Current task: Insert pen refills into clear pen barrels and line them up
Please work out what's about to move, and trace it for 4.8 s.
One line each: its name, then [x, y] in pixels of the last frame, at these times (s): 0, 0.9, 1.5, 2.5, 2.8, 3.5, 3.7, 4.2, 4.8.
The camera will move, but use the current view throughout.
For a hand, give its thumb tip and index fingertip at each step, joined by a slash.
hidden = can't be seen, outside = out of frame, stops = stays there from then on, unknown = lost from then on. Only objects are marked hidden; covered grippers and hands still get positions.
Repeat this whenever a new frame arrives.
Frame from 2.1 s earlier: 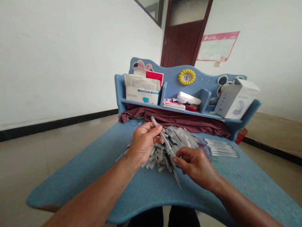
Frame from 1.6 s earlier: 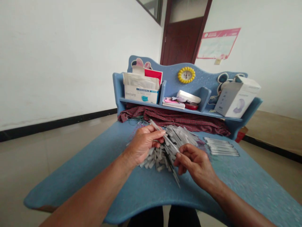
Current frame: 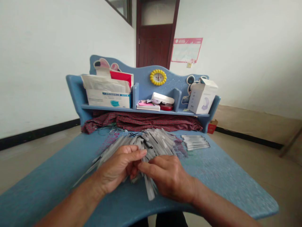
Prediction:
left hand: [150, 151]/[140, 160] [154, 164]/[150, 174] [152, 162]/[148, 171] [149, 157]/[145, 165] [149, 157]/[144, 166] [149, 158]/[144, 166] [149, 157]/[144, 167] [149, 157]/[145, 167] [144, 156]/[149, 150]

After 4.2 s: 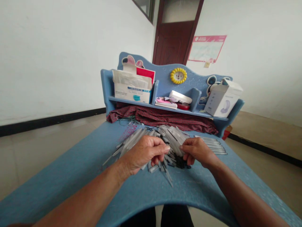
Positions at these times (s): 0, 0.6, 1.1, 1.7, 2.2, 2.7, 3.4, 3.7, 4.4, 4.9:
clear pen barrel: [178, 145] [178, 143] [176, 149] [176, 143] [179, 136] [174, 132] [164, 173] [164, 175] [165, 156] [165, 156]
thin black pen refill: hidden [167, 143] [164, 139] [161, 135] [164, 143] [165, 144] [150, 138] [148, 138] hidden hidden
left hand: [171, 148]/[165, 156] [166, 146]/[171, 141] [168, 148]/[170, 148] [160, 136]/[163, 133] [163, 144]/[164, 146] [166, 148]/[165, 148] [153, 126]/[150, 128] [151, 124]/[148, 126] [170, 146]/[170, 141] [170, 144]/[170, 142]
right hand: [180, 148]/[183, 152] [181, 144]/[184, 149] [175, 153]/[174, 153] [184, 146]/[186, 147] [194, 130]/[191, 130] [174, 133]/[173, 133] [166, 179]/[171, 182] [166, 180]/[172, 182] [165, 157]/[171, 163] [169, 151]/[169, 152]

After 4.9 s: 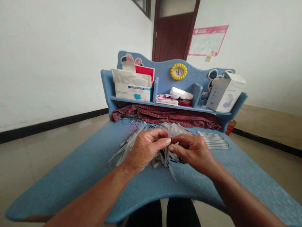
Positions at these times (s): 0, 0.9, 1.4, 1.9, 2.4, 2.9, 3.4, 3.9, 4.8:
clear pen barrel: [167, 152] [162, 159] [179, 157] [179, 161] [179, 163] [177, 157] stops
small black pen end cap: hidden hidden [191, 153] [191, 158] [190, 162] [189, 155] [187, 155] [187, 156] [187, 153]
left hand: [171, 140]/[171, 138] [175, 147]/[173, 147] [179, 163]/[178, 163] [178, 165]/[178, 166] [179, 169]/[178, 170] [176, 162]/[177, 164] stops
right hand: [171, 147]/[170, 148] [195, 162]/[195, 166] [191, 156]/[196, 159] [192, 160]/[195, 164] [191, 166]/[197, 170] [189, 159]/[190, 159] [189, 158]/[189, 160] [188, 158]/[189, 161] [187, 153]/[192, 164]

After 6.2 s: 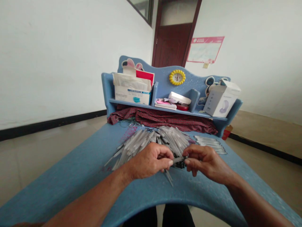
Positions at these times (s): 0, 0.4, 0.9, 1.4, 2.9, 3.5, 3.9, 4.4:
clear pen barrel: [174, 160] [174, 162] [174, 161] [174, 150] [188, 142] [193, 138] [192, 141] [187, 143]
small black pen end cap: [184, 158] [183, 159] [183, 159] hidden hidden [207, 131] [210, 144] hidden
left hand: [173, 165]/[173, 167] [174, 165]/[173, 167] [172, 167]/[172, 166] [171, 159]/[170, 159] [152, 146]/[157, 145] [157, 137]/[159, 131] [160, 135]/[157, 133] [163, 138]/[160, 141]
right hand: [184, 159]/[184, 164] [184, 160]/[185, 167] [182, 161]/[187, 168] [178, 145]/[186, 156] [192, 135]/[192, 142] [195, 136]/[194, 136] [189, 145]/[191, 146] [184, 146]/[187, 149]

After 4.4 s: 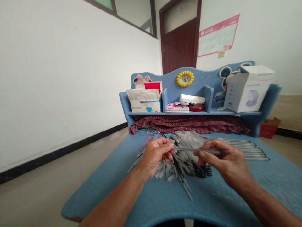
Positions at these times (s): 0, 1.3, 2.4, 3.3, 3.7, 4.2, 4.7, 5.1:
clear pen barrel: [197, 150] [198, 148] [242, 157] [248, 165] stops
clear pen barrel: hidden hidden hidden hidden hidden [203, 138] [200, 143] [190, 144]
left hand: [175, 144]/[172, 147] [174, 145]/[171, 147] [174, 143]/[173, 150] [170, 142]/[169, 149] [169, 142]/[169, 148] [168, 157]/[175, 159] [174, 149]/[177, 151] [162, 140]/[161, 138]
right hand: [198, 153]/[202, 155] [196, 152]/[194, 155] [256, 159]/[251, 160] [201, 164]/[204, 164] [197, 154]/[201, 158] [208, 140]/[206, 139] [210, 146]/[206, 143] [193, 150]/[191, 147]

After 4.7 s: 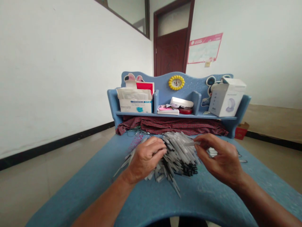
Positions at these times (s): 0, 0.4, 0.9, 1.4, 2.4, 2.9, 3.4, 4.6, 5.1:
clear pen barrel: [190, 144] [180, 145] [172, 146] [172, 146] [171, 149] [169, 144] [166, 143] [176, 157] [177, 159]
left hand: [166, 150]/[169, 152] [156, 141]/[155, 139] [149, 138]/[148, 136] [152, 140]/[151, 137] [172, 158]/[173, 146] [169, 151]/[170, 148] [168, 149]/[167, 148] [173, 162]/[174, 164] [172, 164]/[175, 167]
right hand: [199, 146]/[195, 143] [184, 150]/[182, 148] [176, 152]/[174, 151] [175, 152]/[174, 151] [176, 148]/[176, 149] [174, 142]/[176, 141] [189, 172]/[191, 173] [186, 153]/[185, 154] [186, 155]/[186, 159]

